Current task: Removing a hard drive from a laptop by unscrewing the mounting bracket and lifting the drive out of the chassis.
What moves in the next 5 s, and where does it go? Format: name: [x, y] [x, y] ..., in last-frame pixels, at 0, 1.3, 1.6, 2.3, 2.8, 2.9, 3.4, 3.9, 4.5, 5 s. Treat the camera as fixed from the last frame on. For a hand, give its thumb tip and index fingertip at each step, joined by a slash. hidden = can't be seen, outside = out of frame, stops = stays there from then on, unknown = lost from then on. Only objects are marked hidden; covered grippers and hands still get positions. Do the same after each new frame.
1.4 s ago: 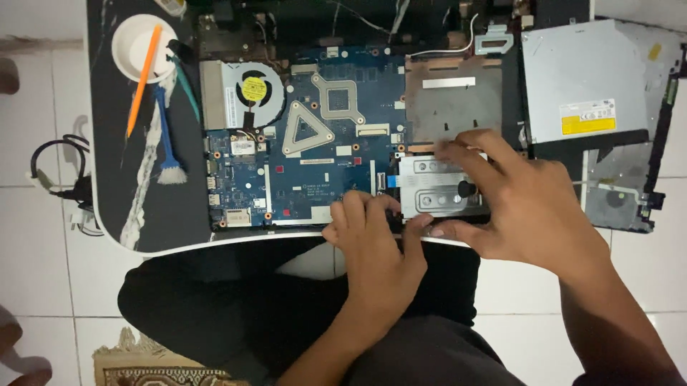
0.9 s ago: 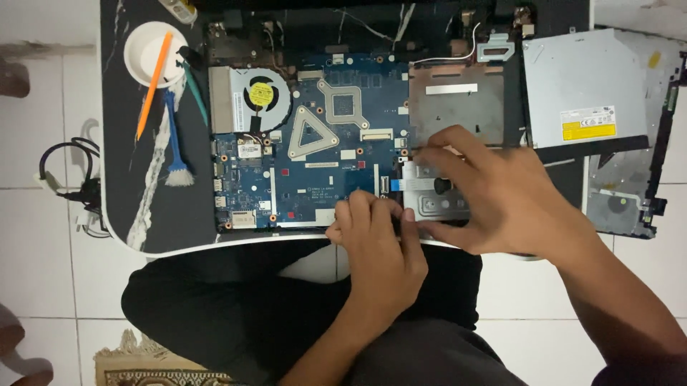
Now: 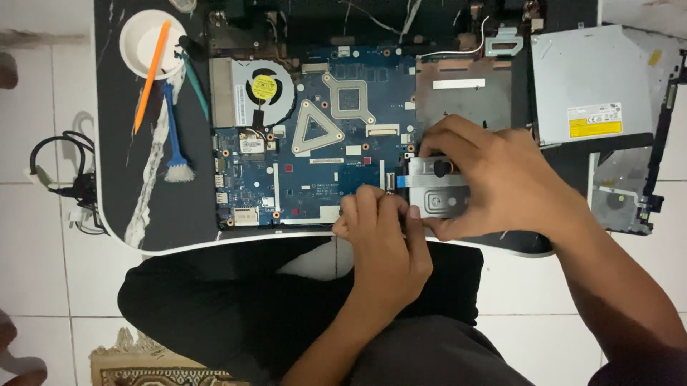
hard drive in silver metal bracket: [447, 187] [452, 187] [455, 186] [453, 186] [458, 190] [457, 190] [454, 194] [465, 186] [454, 183] [453, 185]
orange and black screwdriver: [443, 168] hidden [553, 232] [530, 227] [543, 227] [538, 221] [467, 189] [493, 179] [473, 181] [543, 192]
left hand: [411, 215]/[408, 216] [418, 212]/[406, 209] [423, 210]/[406, 211] [413, 212]/[406, 212] [420, 215]/[415, 219] [420, 216]/[415, 219] [425, 221]/[418, 222] [434, 225]/[417, 206] [425, 223]/[406, 188] [421, 222]/[410, 199]
right hand: [430, 224]/[427, 152] [510, 191]/[518, 158] [499, 226]/[513, 205] [489, 214]/[502, 213] [482, 219]/[513, 199] [473, 223]/[505, 182] [436, 231]/[432, 157] [447, 224]/[451, 145] [434, 214]/[433, 146] [484, 213]/[494, 141]

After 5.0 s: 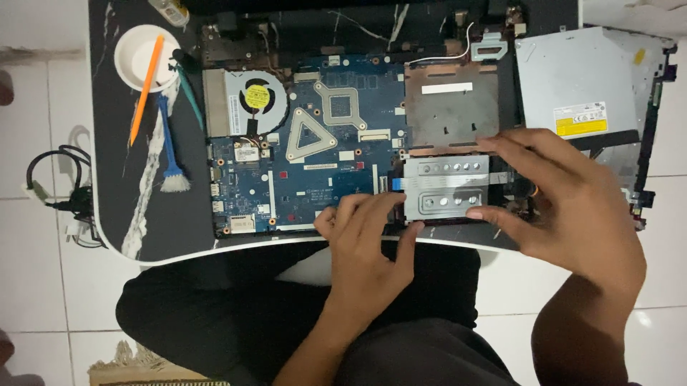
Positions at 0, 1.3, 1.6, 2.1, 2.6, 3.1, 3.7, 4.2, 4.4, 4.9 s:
hard drive in silver metal bracket: [447, 187] [451, 188] [450, 185] [465, 182] [466, 180] [461, 179] [457, 179] [459, 182] [456, 180] [451, 181]
orange and black screwdriver: [534, 191] [553, 89] [571, 104] [584, 69] [618, 67] [595, 61] [573, 59] [566, 55] [579, 62] [544, 55]
left hand: [417, 223]/[405, 202] [444, 214]/[399, 157] [435, 208]/[404, 155] [445, 201]/[423, 154] [433, 199]/[435, 160] [429, 197]/[431, 160] [426, 194]/[427, 155] [426, 193]/[428, 160] [428, 193]/[425, 157] [425, 191]/[419, 157]
right hand: [478, 213]/[484, 143] outside/[566, 24] outside/[598, 53] [653, 7]/[626, 33] [644, 33]/outside [610, 34]/outside [566, 54]/outside [570, 44]/outside [601, 47]/outside [552, 9]/outside

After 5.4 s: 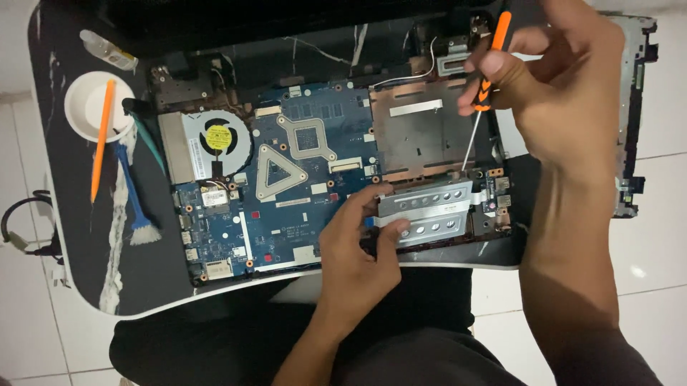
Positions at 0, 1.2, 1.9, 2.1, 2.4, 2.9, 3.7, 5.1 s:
hard drive in silver metal bracket: [423, 213] [433, 213] [498, 237] [521, 240] [563, 237] [571, 188] [569, 190] [589, 197]
orange and black screwdriver: [486, 86] [508, 77] [578, 157] [598, 180] [629, 215] [638, 176] [634, 181] outside
left hand: [402, 223]/[389, 188] [428, 255]/[408, 178] [488, 274]/[498, 194] [513, 273]/[540, 192] [542, 254]/[579, 201] [468, 240]/[452, 199] [483, 254]/[469, 197] [588, 242]/[609, 142]
right hand: [476, 51]/outside [523, 25]/outside outside/[652, 69] [666, 196]/[635, 183] [565, 238]/[619, 155] [612, 182]/[634, 139] [608, 182]/[614, 146] [634, 175]/outside

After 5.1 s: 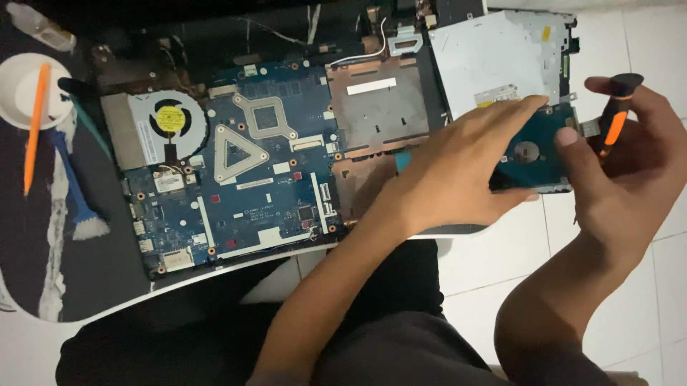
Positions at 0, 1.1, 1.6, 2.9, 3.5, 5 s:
hard drive in silver metal bracket: [534, 153] [505, 134] [498, 130] [493, 136] [491, 135] [483, 133]
orange and black screwdriver: [612, 134] [646, 251] [637, 230] [626, 242] [625, 227] [631, 210]
left hand: [536, 195]/[545, 101] [529, 164]/[523, 71] [529, 157]/[519, 85] [519, 149]/[506, 123] [505, 143]/[503, 119] [505, 141]/[489, 117]
right hand: [567, 130]/[609, 95] outside outside [670, 278]/[669, 276] [662, 246]/outside outside

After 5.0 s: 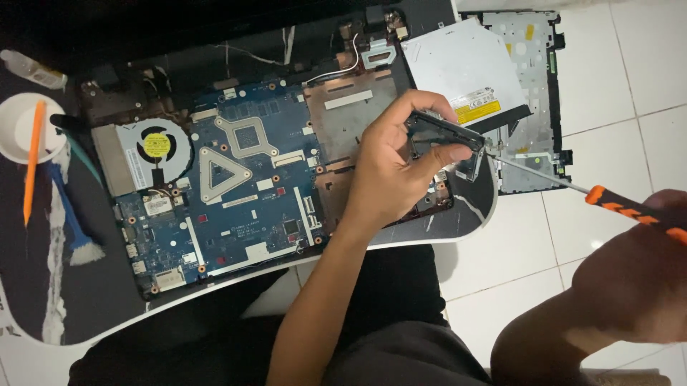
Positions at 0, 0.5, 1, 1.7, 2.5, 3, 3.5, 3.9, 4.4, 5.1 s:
hard drive in silver metal bracket: [447, 139] [445, 138] [445, 138] [443, 137] [441, 148] [474, 151] [467, 149] [458, 150] [447, 164] [435, 157]
orange and black screwdriver: [614, 204] [614, 196] [611, 192] [611, 189] [581, 239] [622, 239] [634, 219] [607, 199] [528, 118] [495, 109]
left hand: [467, 146]/[451, 123] [465, 142]/[450, 122] [463, 140]/[447, 121] [465, 146]/[448, 117] [462, 160]/[441, 125] [479, 161]/[458, 124] [470, 156]/[454, 124] [468, 158]/[445, 122] [451, 184]/[424, 137] [431, 179]/[383, 103]
right hand: outside/[675, 234] outside/[666, 217] [686, 224]/[664, 212] [683, 211]/[650, 218] [618, 254]/outside [649, 272]/outside [674, 242]/outside [665, 200]/outside [557, 116]/[587, 106] [519, 108]/[543, 97]

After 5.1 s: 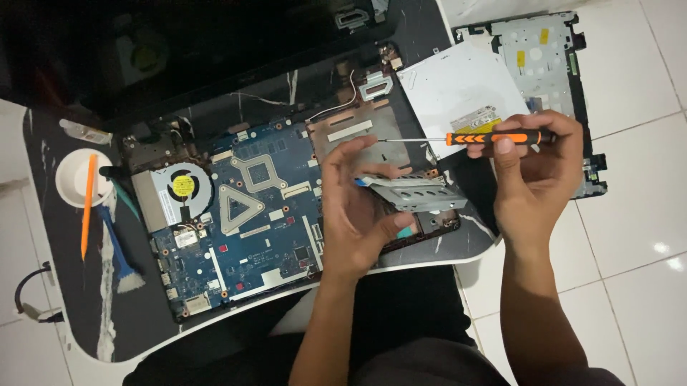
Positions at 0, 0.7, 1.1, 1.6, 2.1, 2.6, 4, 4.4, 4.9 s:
hard drive in silver metal bracket: [413, 193] [414, 191] [411, 189] [411, 187] [414, 182] [471, 174] [405, 213] [398, 219] [391, 214]
orange and black screwdriver: [478, 138] [479, 138] [476, 138] [487, 144] [638, 232] [552, 225] [567, 226] [522, 113] [444, 93]
left hand: [408, 215]/[362, 145] [410, 213]/[373, 136] [405, 211]/[367, 134] [402, 208]/[358, 132] [412, 182]/[397, 161] [457, 172]/[469, 146] [391, 232]/[381, 193] [379, 238]/[374, 200] [371, 233]/[372, 198]
right hand: [501, 136]/[526, 124] [503, 139]/[527, 121] [500, 139]/[525, 121] [516, 145]/[542, 130] outside/[674, 210] [516, 210]/[525, 192] [591, 181]/[588, 166] [560, 91]/[577, 82] [447, 34]/outside

